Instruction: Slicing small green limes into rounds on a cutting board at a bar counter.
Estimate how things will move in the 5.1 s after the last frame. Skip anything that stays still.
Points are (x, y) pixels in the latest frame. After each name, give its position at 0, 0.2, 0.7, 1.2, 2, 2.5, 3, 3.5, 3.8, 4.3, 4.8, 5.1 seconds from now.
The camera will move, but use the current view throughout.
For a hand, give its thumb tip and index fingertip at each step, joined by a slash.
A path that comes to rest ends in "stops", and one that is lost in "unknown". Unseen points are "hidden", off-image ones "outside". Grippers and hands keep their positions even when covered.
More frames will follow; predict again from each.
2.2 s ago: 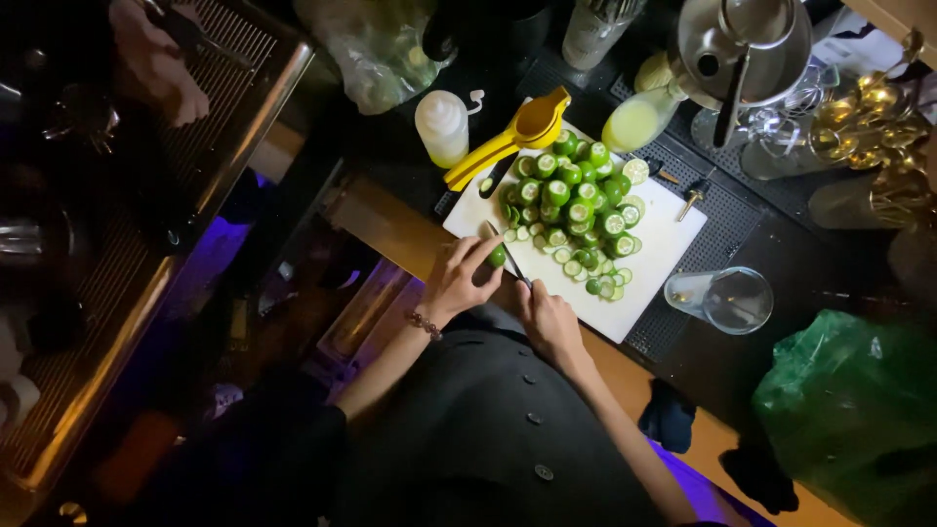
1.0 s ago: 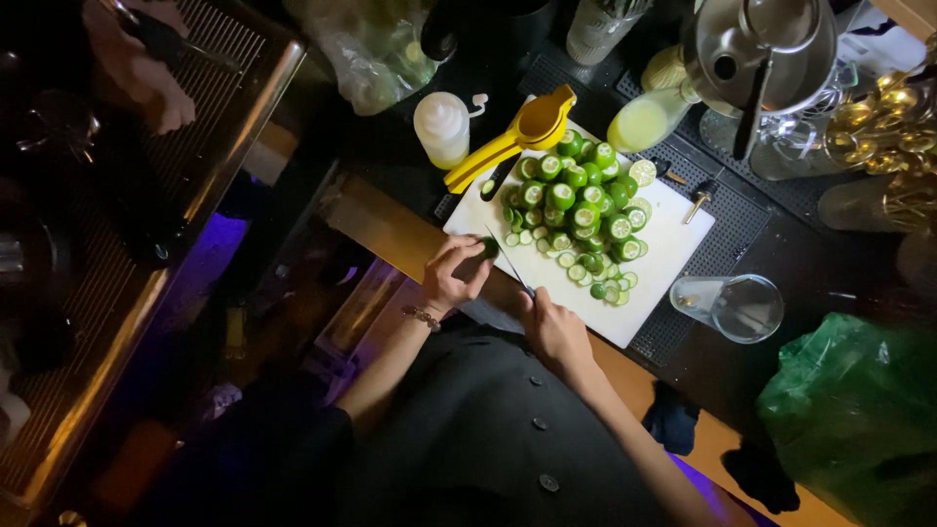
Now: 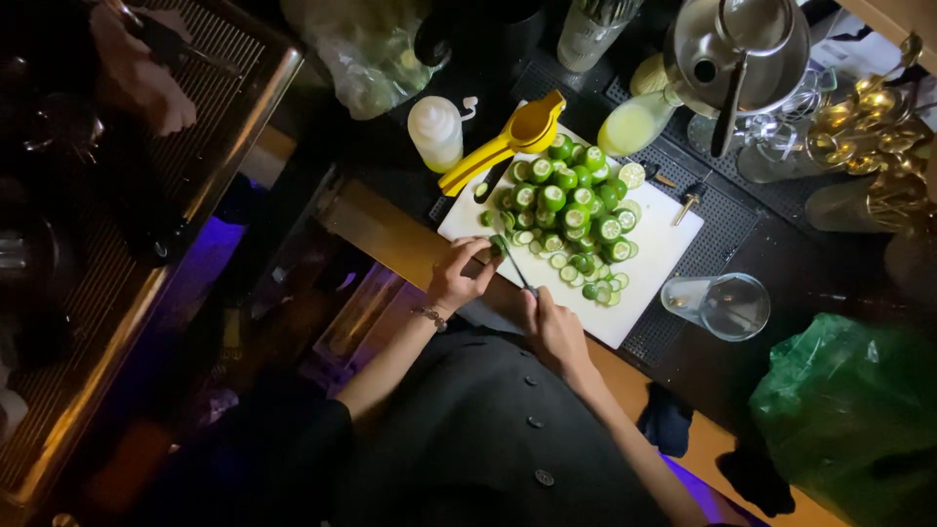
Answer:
black-handled knife: (518, 271) (515, 270) (518, 276) (517, 284) (507, 276) (532, 310) (552, 324) (548, 305) (546, 307) (507, 280) (532, 312) (575, 326)
small green lime: (496, 246) (497, 244) (493, 244) (493, 241) (468, 230) (481, 236) (496, 242) (511, 249) (510, 243) (474, 238) (470, 234) hidden
left hand: (496, 258)/(488, 245) (493, 258)/(486, 245) (490, 255)/(482, 246) (487, 250)/(480, 236) (462, 247)/(466, 221) (607, 229)/(601, 196) (591, 239)/(595, 217) (515, 259)/(509, 236) (511, 258)/(506, 234) (471, 253)/(468, 228) (478, 246)/(470, 222) (599, 218)/(597, 190)
right hand: (530, 297)/(540, 304) (522, 296)/(534, 301) (520, 296)/(535, 300) (523, 305)/(540, 311) (516, 300)/(532, 304) (548, 340)/(559, 352) (561, 350)/(567, 360) (555, 333)/(566, 346) (555, 337)/(566, 346) (514, 304)/(528, 309) (541, 335)/(555, 344) (579, 363)/(578, 366)

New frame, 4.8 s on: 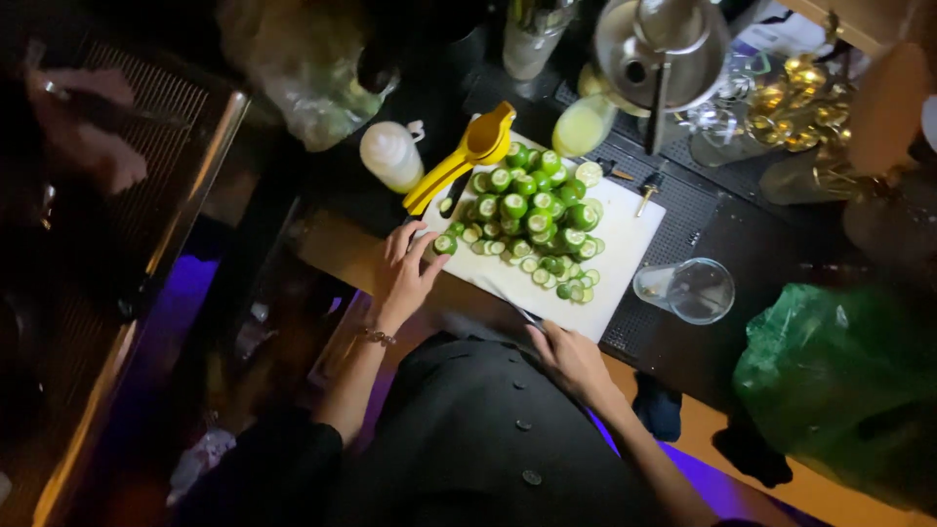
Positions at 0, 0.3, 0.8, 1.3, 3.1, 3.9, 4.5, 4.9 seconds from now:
black-handled knife: (520, 310) (564, 318) (568, 329) (572, 391) hidden (534, 323) (487, 294) (489, 298)
left hand: (453, 255)/(442, 232) (566, 208)/(560, 182) (461, 212)/(464, 194) (543, 247)/(545, 236) (503, 387)/(520, 378) (457, 264)/(467, 258) (467, 281)/(464, 265) (465, 279)/(461, 267)
right hand: (531, 333)/(548, 339) (573, 354)/(574, 358) (578, 364)/(577, 365) (579, 420)/(580, 425) (604, 516)/(606, 512) (537, 351)/(545, 353) (494, 311)/(509, 314) (494, 316)/(510, 320)

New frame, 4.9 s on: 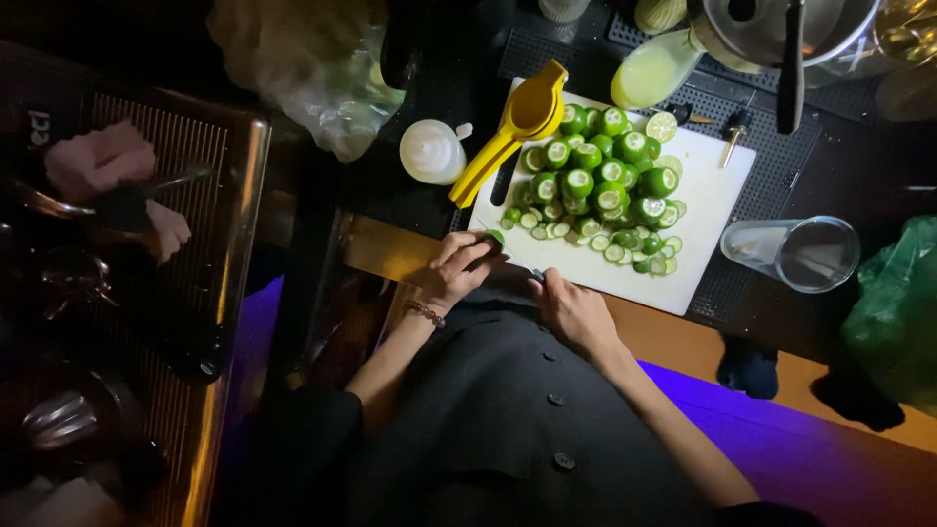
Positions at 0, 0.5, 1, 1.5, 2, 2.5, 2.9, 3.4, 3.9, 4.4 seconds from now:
black-handled knife: (526, 269) (528, 263) hidden hidden hidden hidden hidden (535, 252) (529, 245) (537, 250)
small green lime: (492, 240) (492, 238) hidden hidden hidden hidden hidden (505, 236) (500, 227) (493, 221)
left hand: (498, 255)/(490, 244) (496, 251)/(489, 240) (485, 296)/(484, 288) (499, 250)/(482, 224) (478, 279)/(475, 257) (464, 261)/(471, 243) (483, 256)/(479, 234) (508, 243)/(495, 227) (502, 242)/(489, 227) (498, 233)/(484, 220)
right hand: (533, 287)/(551, 288) (535, 285)/(554, 285) (536, 330)/(520, 311) (532, 306)/(534, 303) (502, 307)/(506, 300) (506, 282)/(511, 285) (512, 299)/(514, 296) (543, 278)/(556, 281) stops

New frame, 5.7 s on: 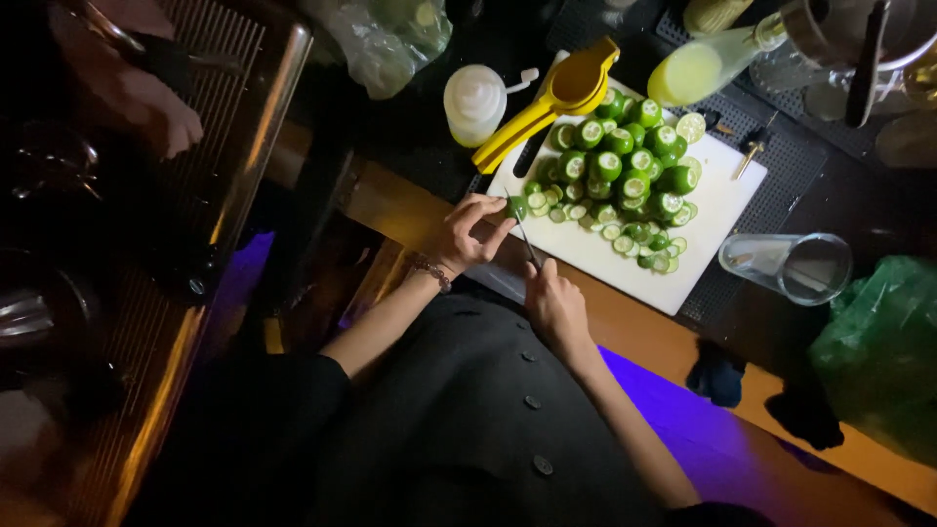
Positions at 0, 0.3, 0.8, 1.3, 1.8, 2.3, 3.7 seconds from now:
black-handled knife: (527, 244) (534, 260) (529, 256) (541, 273) (569, 286) (570, 284) (541, 272)
small green lime: (515, 208) (512, 209) (497, 213) (498, 203) (630, 152) hidden hidden
left hand: (511, 221)/(503, 206) (510, 219)/(502, 203) (503, 235)/(508, 195) (508, 222)/(505, 194) (635, 173)/(641, 136) (537, 215)/(526, 198) (497, 232)/(492, 212)
right hand: (525, 266)/(541, 272) (539, 282)/(553, 284) (541, 286)/(555, 294) (552, 301)/(569, 310) (574, 312)/(585, 326) (574, 310)/(580, 321) (551, 300)/(568, 301)

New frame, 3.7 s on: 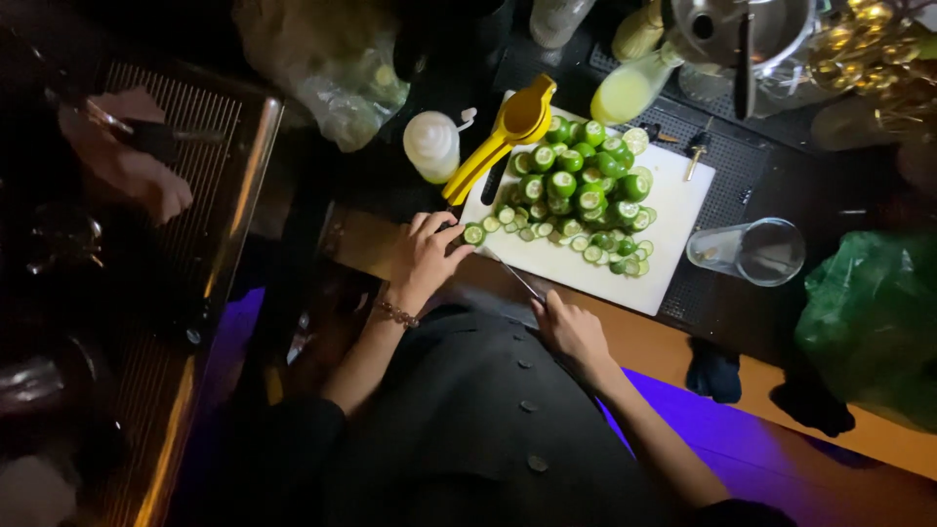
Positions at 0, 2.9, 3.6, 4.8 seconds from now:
black-handled knife: (524, 283) hidden (567, 212) (555, 215)
small green lime: hidden (807, 334) (527, 184) (525, 181)
small green lime: hidden (784, 336) (506, 208) (504, 200)
left hand: (471, 249)/(464, 230) (822, 345)/(812, 304) (531, 195)/(520, 176) (535, 190)/(517, 179)
right hand: (537, 308)/(555, 307) (720, 447)/(719, 441) (582, 238)/(593, 241) (568, 235)/(584, 237)

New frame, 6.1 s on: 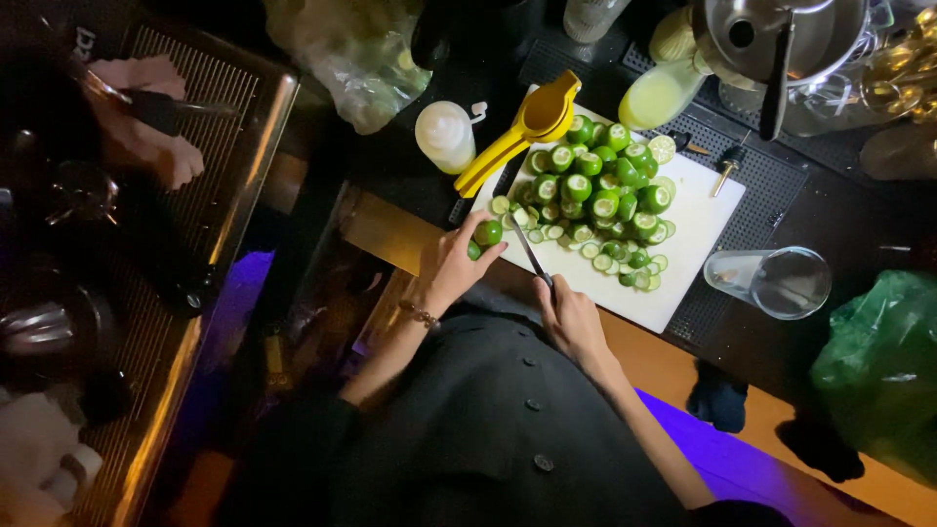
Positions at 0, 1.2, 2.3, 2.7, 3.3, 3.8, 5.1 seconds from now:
black-handled knife: (533, 258) (518, 256) (514, 254) (506, 243) (515, 255) (533, 270) (590, 293)
small green lime: (488, 231) (488, 235) (486, 232) (486, 228) (492, 220) (491, 223) (566, 164)
left hand: (506, 244)/(490, 219) (496, 243)/(478, 227) (490, 244)/(478, 227) (486, 238)/(475, 228) (487, 232)/(476, 220) (496, 230)/(484, 208) (563, 183)/(554, 150)
right hand: (540, 284)/(551, 296) (527, 281)/(544, 287) (524, 281)/(537, 284) (520, 278)/(535, 279) (519, 280)/(535, 280) (537, 294)/(548, 303) (594, 322)/(604, 327)

